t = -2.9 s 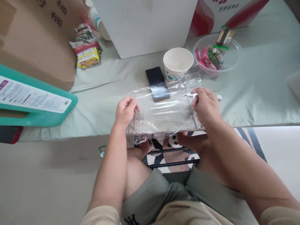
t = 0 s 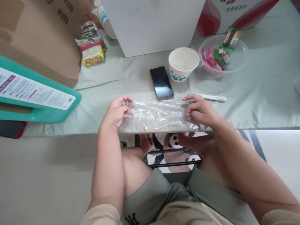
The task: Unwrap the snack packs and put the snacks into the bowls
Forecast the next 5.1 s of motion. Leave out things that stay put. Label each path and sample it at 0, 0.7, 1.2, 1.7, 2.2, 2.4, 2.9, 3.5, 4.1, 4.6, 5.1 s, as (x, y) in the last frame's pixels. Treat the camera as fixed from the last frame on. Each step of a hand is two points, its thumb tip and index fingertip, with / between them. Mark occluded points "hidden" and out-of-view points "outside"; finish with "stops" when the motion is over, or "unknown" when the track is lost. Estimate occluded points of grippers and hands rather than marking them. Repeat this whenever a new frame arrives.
clear plastic wrap: (158, 116) (168, 140) (173, 95) (164, 103) (166, 101) (170, 98) (176, 103) (169, 110) (165, 108) (166, 112) (165, 106)
left hand: (129, 111)/(131, 101) (144, 118)/(150, 110) (142, 90)/(149, 94) (159, 108)/(158, 104) (152, 101)/(152, 101) (151, 107)/(152, 101) (165, 115)/(159, 116) (153, 94)/(156, 92) (145, 94)/(145, 96) (160, 106)/(157, 105) (158, 105)/(156, 102)
right hand: (190, 114)/(188, 117) (163, 130)/(156, 115) (174, 98)/(177, 101) (169, 102)/(169, 100) (177, 97)/(177, 94) (181, 93)/(182, 91) (188, 89)/(190, 89) (176, 99)/(176, 100) (172, 104)/(170, 103) (175, 101)/(172, 99) (174, 104)/(170, 99)

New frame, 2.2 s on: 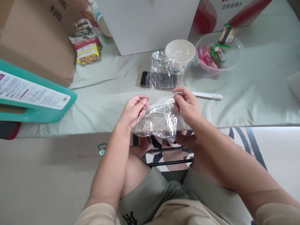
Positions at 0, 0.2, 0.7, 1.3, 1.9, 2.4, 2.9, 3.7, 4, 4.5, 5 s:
clear plastic wrap: (162, 100) (165, 97) (172, 101) (165, 109) (161, 107) (162, 110) (160, 105) (162, 114) (158, 111) (157, 109) (160, 111)
left hand: (148, 100)/(148, 100) (147, 106)/(148, 100) (161, 114)/(156, 115) (148, 92)/(152, 91) (140, 93)/(141, 95) (156, 105)/(153, 104) (154, 104)/(152, 101) (148, 106)/(153, 113) (150, 109)/(141, 107) (153, 108)/(149, 100) (153, 107)/(150, 104)
right hand: (173, 95)/(173, 93) (176, 92)/(178, 90) (183, 87)/(185, 87) (171, 97)/(172, 98) (169, 103)/(166, 102) (170, 100)/(167, 97) (170, 102)/(166, 98) (167, 102)/(168, 89) (168, 100)/(170, 88) (163, 103)/(166, 103) (167, 102)/(167, 99)

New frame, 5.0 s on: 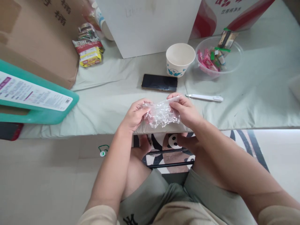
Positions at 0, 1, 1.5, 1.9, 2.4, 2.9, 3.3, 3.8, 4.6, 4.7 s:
clear plastic wrap: (161, 113) (162, 112) (160, 112) (157, 114) (171, 98) (184, 103) (184, 105) (176, 107) (178, 104) (178, 104)
black smartphone: (160, 83) (160, 83) (160, 83) (160, 83) (160, 83) (160, 81) (159, 82) (158, 83) (148, 78) (148, 78)
left hand: (154, 109)/(152, 106) (151, 107)/(148, 111) (154, 114)/(150, 105) (154, 113)/(147, 96) (169, 103)/(166, 101) (163, 94)/(167, 86) (169, 95)/(171, 90) (166, 101)/(167, 92) (163, 88)/(164, 92) (164, 88)/(164, 94)
right hand: (168, 104)/(168, 101) (170, 99)/(173, 108) (167, 103)/(167, 103) (159, 118)/(158, 114) (171, 102)/(170, 94) (186, 96)/(184, 102) (183, 102)/(185, 93) (175, 104)/(177, 95) (178, 101)/(181, 94) (177, 102)/(182, 100)

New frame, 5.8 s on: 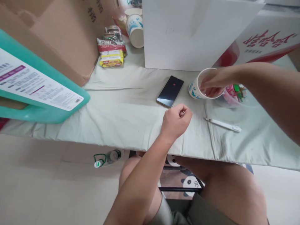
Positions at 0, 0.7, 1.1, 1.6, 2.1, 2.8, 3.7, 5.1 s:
bunch of yellow snack packets: (112, 59) (112, 59) (112, 59) (110, 63) (195, 72) (191, 98) (188, 96) (198, 119)
clear plastic wrap: (112, 59) (112, 59) (112, 59) (110, 63) (196, 72) (191, 98) (188, 96) (185, 111)
white utility knife: (224, 125) (224, 125) (224, 125) hidden hidden (217, 120) (210, 123) (237, 119)
left hand: (188, 112)/(187, 118) (182, 106)/(181, 112) (150, 105)/(146, 116) (142, 101)/(141, 108) (161, 102)/(160, 112) (200, 98)/(189, 91) (195, 92)/(189, 88) (175, 104)/(170, 103)
right hand: (201, 84)/(203, 91) (192, 60)/(196, 64) (132, 72)/(130, 69) (115, 72)/(113, 59) (192, 81)/(184, 73) (217, 120)/(215, 119) (205, 122)/(204, 131) (216, 118)/(212, 119)

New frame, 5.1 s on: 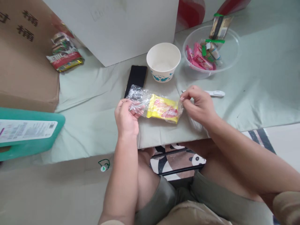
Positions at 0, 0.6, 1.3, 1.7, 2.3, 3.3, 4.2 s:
bunch of yellow snack packets: (164, 109) (167, 107) (161, 103) (161, 103) (157, 104) (258, 20) (214, 47)
clear plastic wrap: (148, 105) (146, 109) (146, 117) (159, 130) (155, 132) (164, 123) (170, 124)
left hand: (131, 102)/(129, 102) (138, 109)/(131, 102) (133, 108)/(128, 101) (149, 132)/(149, 136) (139, 113)/(140, 115) (128, 108)/(126, 110) (135, 110)/(134, 114)
right hand: (184, 100)/(179, 103) (176, 112)/(168, 99) (190, 101)/(184, 104) (182, 125)/(182, 129) (165, 116)/(153, 104) (241, 36)/outside (215, 56)/(230, 28)

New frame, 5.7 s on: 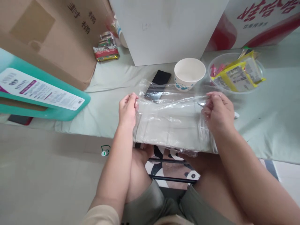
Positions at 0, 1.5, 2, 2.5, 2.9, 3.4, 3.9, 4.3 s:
clear plastic wrap: (171, 116) (173, 112) (174, 113) (170, 114) (168, 114) (170, 129) (174, 136) (184, 112)
left hand: (136, 89)/(136, 98) (139, 105)/(139, 105) (136, 92)/(137, 104) (146, 108)/(145, 108) (135, 92)/(140, 101) (153, 122)/(158, 106) (145, 105)/(142, 93) (158, 101)/(163, 99)
right hand: (210, 90)/(208, 97) (207, 100)/(215, 104) (206, 105)/(210, 114) (193, 107)/(198, 92) (183, 130)/(175, 133) (182, 119)/(185, 102) (177, 131)/(175, 132) (182, 115)/(175, 105)

